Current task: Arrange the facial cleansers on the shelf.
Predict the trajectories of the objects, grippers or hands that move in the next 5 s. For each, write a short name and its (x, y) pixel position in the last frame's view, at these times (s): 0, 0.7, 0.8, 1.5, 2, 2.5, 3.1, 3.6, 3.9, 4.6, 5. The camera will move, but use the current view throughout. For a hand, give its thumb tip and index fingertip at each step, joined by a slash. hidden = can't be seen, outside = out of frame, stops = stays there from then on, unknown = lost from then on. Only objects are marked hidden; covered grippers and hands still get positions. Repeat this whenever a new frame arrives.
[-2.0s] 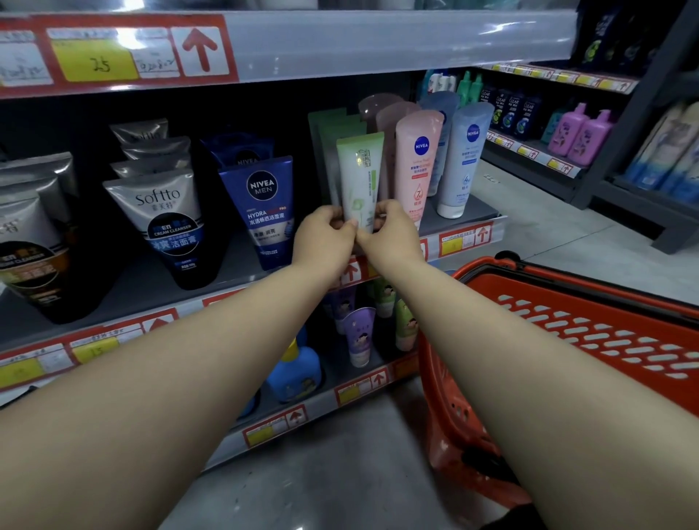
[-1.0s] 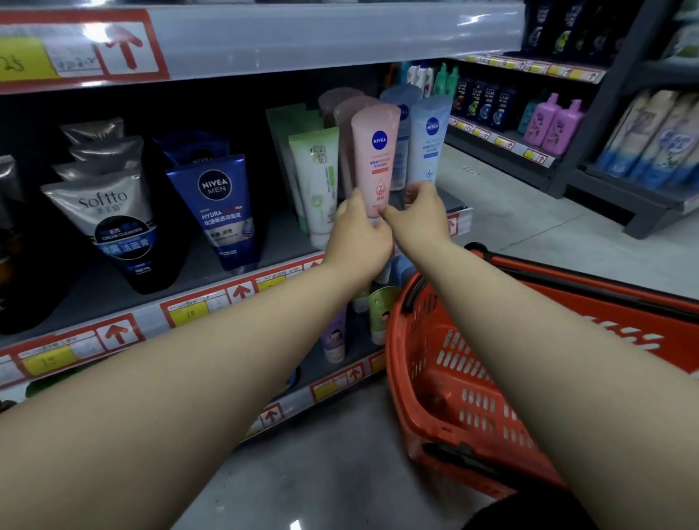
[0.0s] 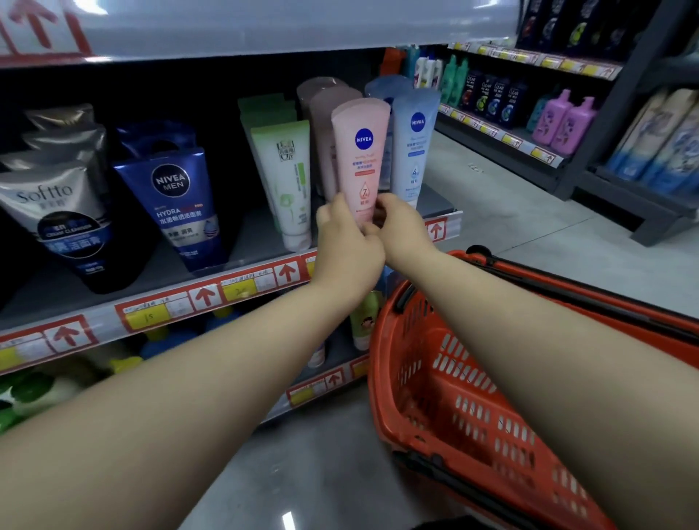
light blue Nivea tube: (413, 145) (413, 145) (413, 145) (413, 145) (413, 145) (413, 145) (422, 150) (425, 152) stops
left hand: (366, 223)/(347, 191) (372, 224)/(325, 174) (373, 226)/(336, 178) (305, 199)/(280, 183) (294, 209)/(254, 173) (404, 201)/(399, 168) (429, 206)/(412, 182) (409, 204)/(394, 182) (299, 231)/(294, 194) (179, 269)/(161, 218) (168, 271)/(147, 220)
right hand: (357, 220)/(362, 205) (357, 212)/(359, 198) (361, 211)/(358, 200) (342, 212)/(359, 199) (340, 215)/(362, 199) (402, 181)/(436, 159) (402, 192)/(415, 191) (409, 204)/(443, 172) (307, 214)/(308, 182) (194, 251)/(214, 207) (191, 248)/(198, 200)

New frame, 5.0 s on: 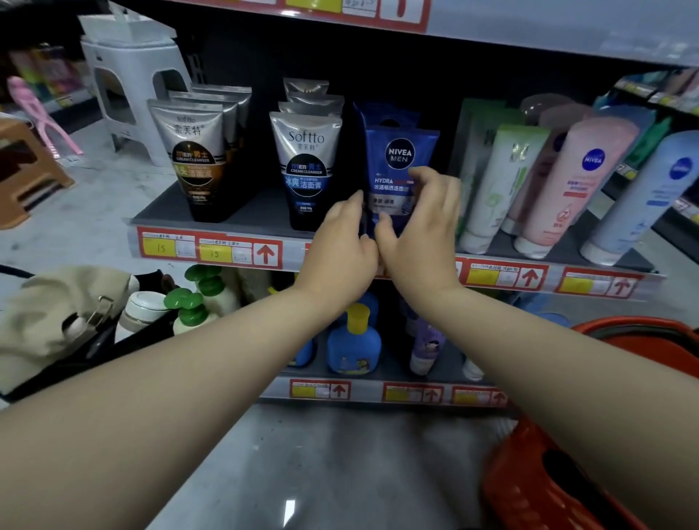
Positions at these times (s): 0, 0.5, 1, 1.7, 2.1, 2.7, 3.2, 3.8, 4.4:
left hand: (362, 230)/(361, 182) (169, 239)/(167, 197) (184, 238)/(175, 177) outside/(26, 23) unknown
right hand: (388, 216)/(411, 176) (214, 218)/(224, 177) (208, 227)/(224, 180) (106, 86)/(126, 52) outside outside outside outside outside

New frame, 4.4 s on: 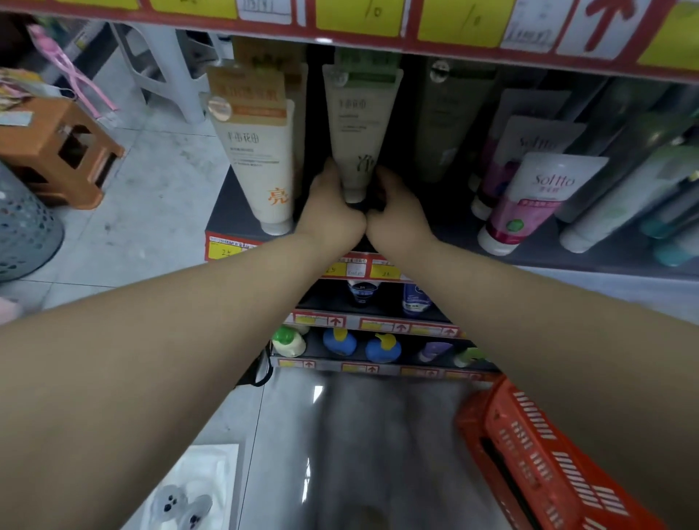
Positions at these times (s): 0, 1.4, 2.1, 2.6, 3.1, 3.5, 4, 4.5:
cream tube with green top: (359, 129) (357, 178) stops
white tube with light green top: (625, 199) (625, 199) (625, 199) (625, 199) (625, 199) (625, 199) (628, 206) (628, 217)
left hand: (358, 200)/(356, 170) (408, 292)/(397, 235) (518, 284)/(530, 230) (536, 298)/(531, 238) (563, 298)/(553, 237) (656, 282)/(619, 228) (628, 291)/(623, 232) (634, 312)/(607, 236)
right hand: (358, 199)/(356, 171) (420, 289)/(448, 226) (506, 270)/(521, 226) (513, 284)/(525, 232) (559, 290)/(586, 234) (593, 267)/(637, 220) (603, 281)/(600, 230) (607, 294)/(613, 239)

